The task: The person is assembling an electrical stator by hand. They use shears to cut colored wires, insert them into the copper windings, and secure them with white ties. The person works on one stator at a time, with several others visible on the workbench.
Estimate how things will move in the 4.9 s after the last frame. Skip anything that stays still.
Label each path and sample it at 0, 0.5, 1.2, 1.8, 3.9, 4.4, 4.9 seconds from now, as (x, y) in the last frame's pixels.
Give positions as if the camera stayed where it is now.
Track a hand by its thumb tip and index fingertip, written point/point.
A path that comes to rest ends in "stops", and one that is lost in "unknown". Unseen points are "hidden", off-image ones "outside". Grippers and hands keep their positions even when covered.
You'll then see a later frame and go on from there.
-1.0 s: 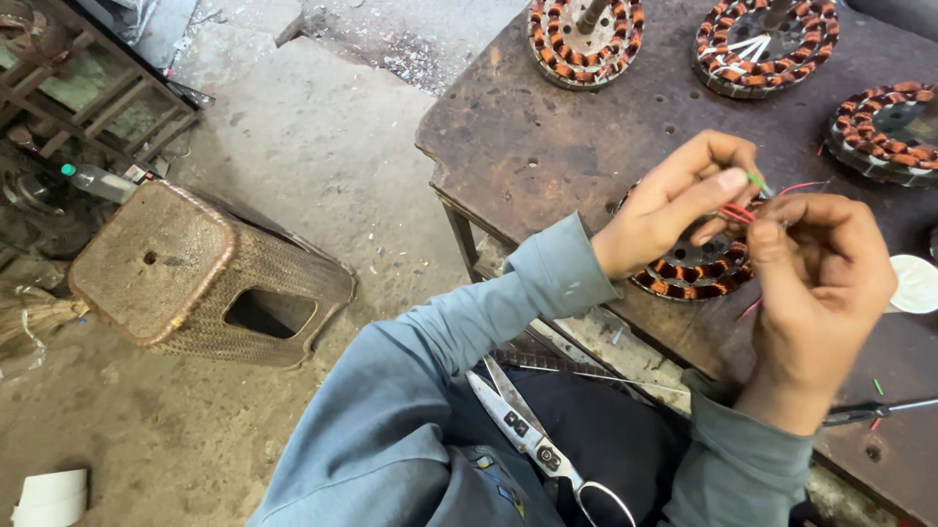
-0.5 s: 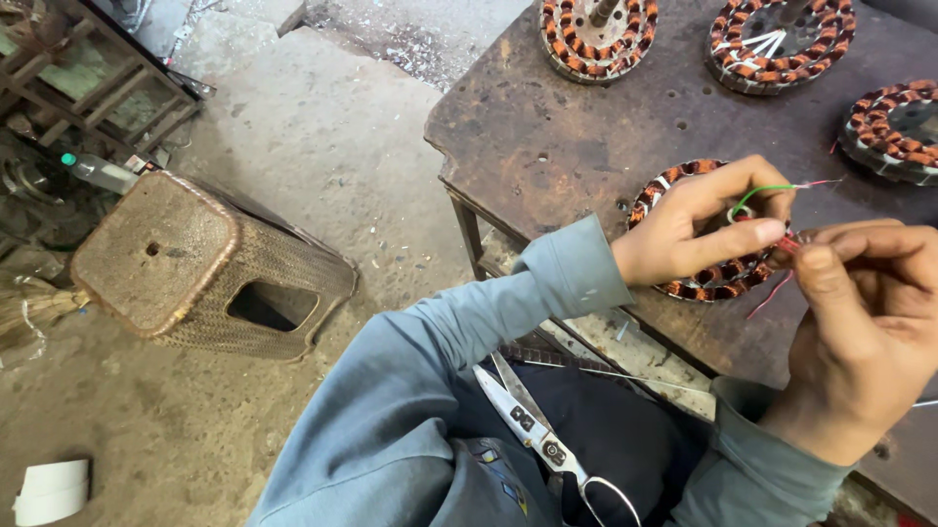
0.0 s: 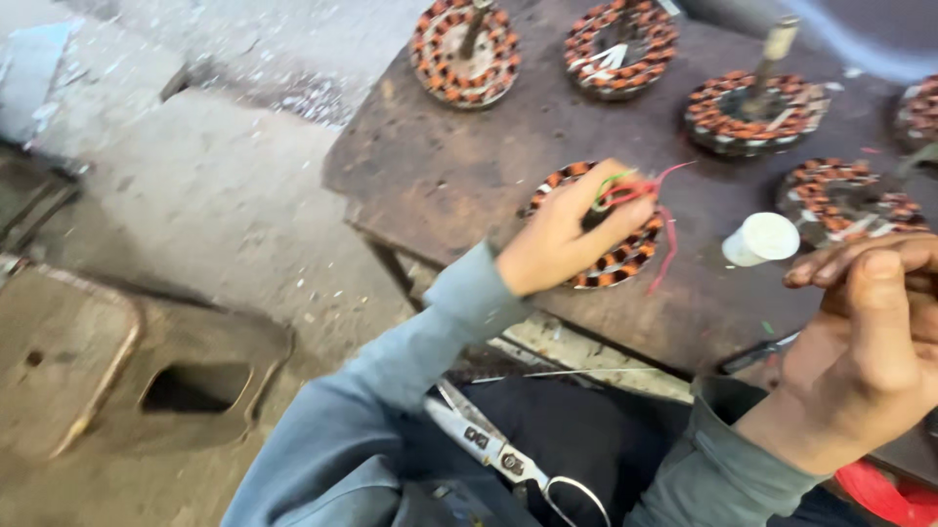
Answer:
copper-wound stator with red and green leads: (594, 224) (541, 186) (525, 172) (582, 116) hidden hidden hidden
left hand: (638, 217)/(639, 200) (565, 180)/(559, 161) (553, 170)/(552, 142) (615, 92)/(592, 78) unknown
right hand: (855, 276)/(851, 286) (900, 269)/(883, 285) (874, 237)/(872, 256) (675, 169)/(686, 183) (628, 223)/(643, 218) (640, 235)/(657, 218) (630, 241)/(650, 236)

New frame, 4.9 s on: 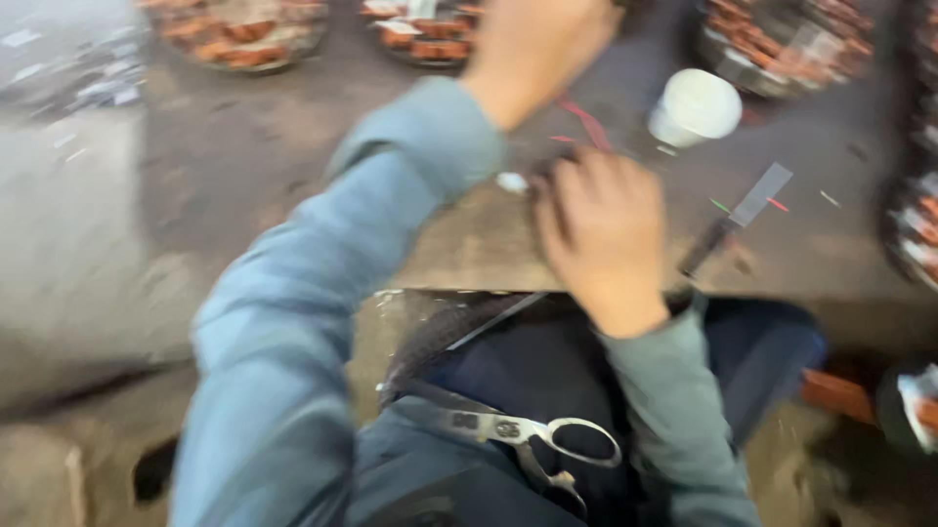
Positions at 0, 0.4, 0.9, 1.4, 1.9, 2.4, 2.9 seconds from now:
left hand: (596, 2)/(589, 9) (604, 7)/outside (614, 9)/outside (618, 9)/outside (622, 5)/outside (623, 10)/outside (609, 22)/outside
right hand: (547, 194)/(567, 180) (550, 192)/(561, 188) (552, 198)/(560, 195) (566, 204)/(554, 197) (539, 215)/(534, 200) (530, 227)/(523, 213) (537, 226)/(525, 214)

